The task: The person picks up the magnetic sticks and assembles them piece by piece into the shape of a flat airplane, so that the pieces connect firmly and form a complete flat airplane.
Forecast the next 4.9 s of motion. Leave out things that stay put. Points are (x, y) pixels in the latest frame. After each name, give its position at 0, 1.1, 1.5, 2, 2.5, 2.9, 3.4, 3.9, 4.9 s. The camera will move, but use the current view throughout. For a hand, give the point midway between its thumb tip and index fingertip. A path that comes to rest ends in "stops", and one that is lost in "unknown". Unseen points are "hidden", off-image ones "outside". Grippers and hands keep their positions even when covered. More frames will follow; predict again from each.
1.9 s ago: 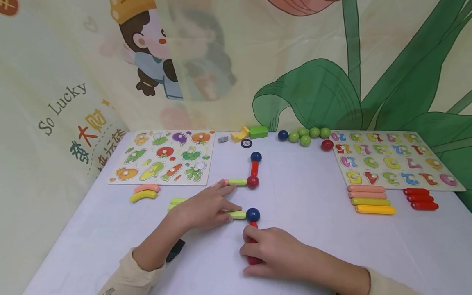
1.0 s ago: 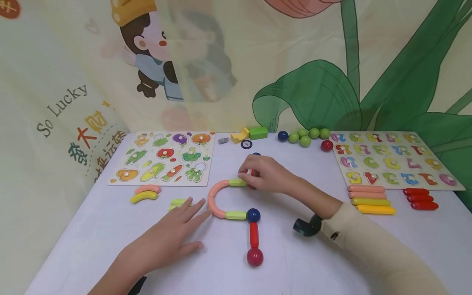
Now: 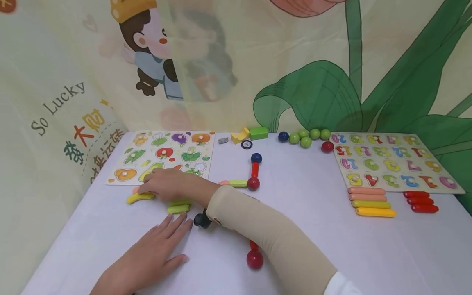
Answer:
magnetic stick and ball assembly: (247, 185) (247, 185) (247, 185) (247, 185) (247, 185) (247, 185) (247, 185) (247, 185) (243, 200)
pink curved magnetic stick: (138, 190) (239, 147) (265, 148) stops
yellow curved magnetic stick: (139, 197) (139, 197) (139, 197) (139, 197) (139, 197) (139, 197) (151, 198) (245, 201) (268, 265)
right hand: (145, 197) (233, 150) (261, 150) (259, 151) (217, 150) (146, 200) (156, 201) (236, 211) (253, 273)

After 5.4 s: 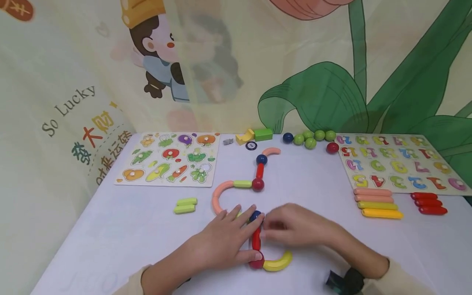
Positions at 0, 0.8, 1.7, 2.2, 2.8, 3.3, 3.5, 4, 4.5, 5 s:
pink curved magnetic stick: (271, 151) (258, 146) (255, 146) stops
yellow curved magnetic stick: (279, 264) (279, 264) (279, 264) (279, 264) (279, 264) (279, 264) (279, 264) (279, 264) (279, 264) (271, 272)
blue magnetic ball: (288, 138) (288, 138) (288, 138) (287, 138) (264, 147) stops
red magnetic ball: (333, 148) (333, 148) (333, 148) (333, 148) (333, 148) (333, 148) (326, 163) (309, 203) (288, 248) (291, 257)
right hand: (261, 236) (244, 177) (241, 161) (280, 136) (256, 149) (268, 142) (306, 136) (311, 173) (280, 264) (282, 260)

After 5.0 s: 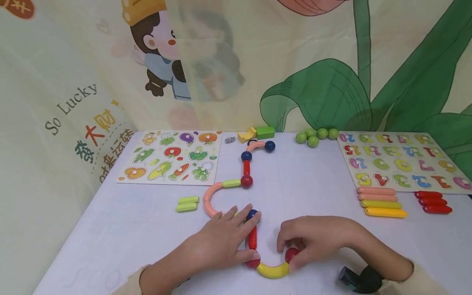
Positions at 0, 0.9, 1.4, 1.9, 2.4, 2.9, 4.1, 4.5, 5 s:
red magnetic ball: (293, 256) (294, 257) (294, 257) (294, 257) (294, 257) (294, 257) (294, 257) (294, 257) (296, 269)
long pink magnetic stick: (377, 191) (366, 191) (346, 184) (284, 171) (272, 162) stops
long pink magnetic stick: (378, 197) (378, 197) (378, 197) (378, 197) (378, 197) (370, 202) (291, 227) (291, 226) (290, 238)
right hand: (284, 259) (361, 193) (337, 187) (280, 156) (277, 154) (370, 201) (286, 217) (284, 217) (284, 222)

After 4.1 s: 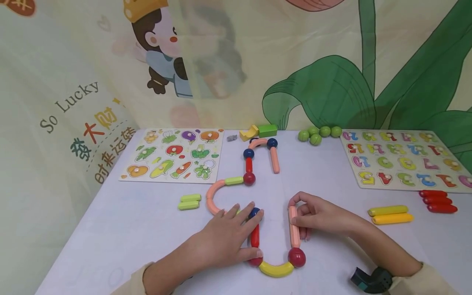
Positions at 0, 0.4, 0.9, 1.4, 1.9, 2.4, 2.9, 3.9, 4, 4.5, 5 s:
red magnetic ball: (297, 257) (297, 257) (298, 268) stops
long pink magnetic stick: (294, 226) (294, 226) (293, 237) stops
short light green magnetic stick: (190, 197) (190, 197) (190, 197) (190, 197) (190, 197) (189, 198) (196, 177) (262, 178) (263, 180) stops
right hand: (289, 216) (287, 216) (286, 221) (265, 186) (207, 189) (184, 200) (196, 181) (255, 178) (251, 176) (206, 195) (187, 206)

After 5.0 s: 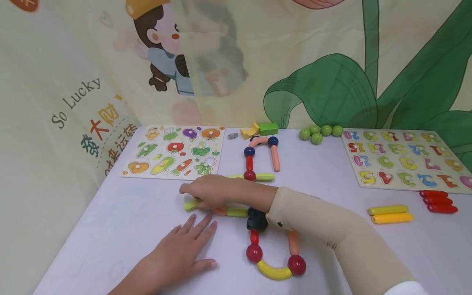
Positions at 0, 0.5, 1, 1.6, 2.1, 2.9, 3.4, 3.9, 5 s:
short light green magnetic stick: (192, 205) (280, 205) (267, 214) (272, 211) stops
green magnetic ball: (316, 138) (316, 138) (316, 138) (316, 138) (316, 137) (281, 174) (281, 178) stops
left hand: (216, 245) (221, 243) (235, 238) (259, 236) (266, 209) (263, 199) unknown
right hand: (187, 203) (277, 207) (266, 216) (281, 217) (312, 137) (273, 175) (271, 152) (274, 172) (295, 138)

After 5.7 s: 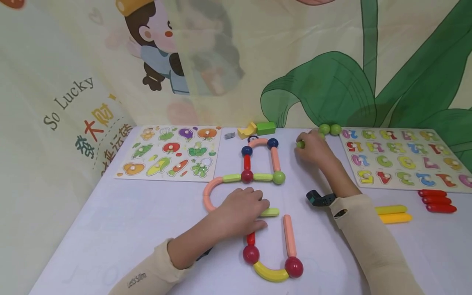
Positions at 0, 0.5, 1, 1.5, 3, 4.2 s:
green magnetic ball: (301, 145) (292, 197) (285, 207) stops
long yellow-green magnetic stick: (391, 210) (391, 210) (391, 210) (391, 210) (335, 190) (300, 180)
left hand: (264, 220) (261, 216) (260, 214) (260, 214) (256, 194) (258, 195)
right hand: (297, 147) (282, 196) (275, 215) (275, 211) (329, 194) unknown

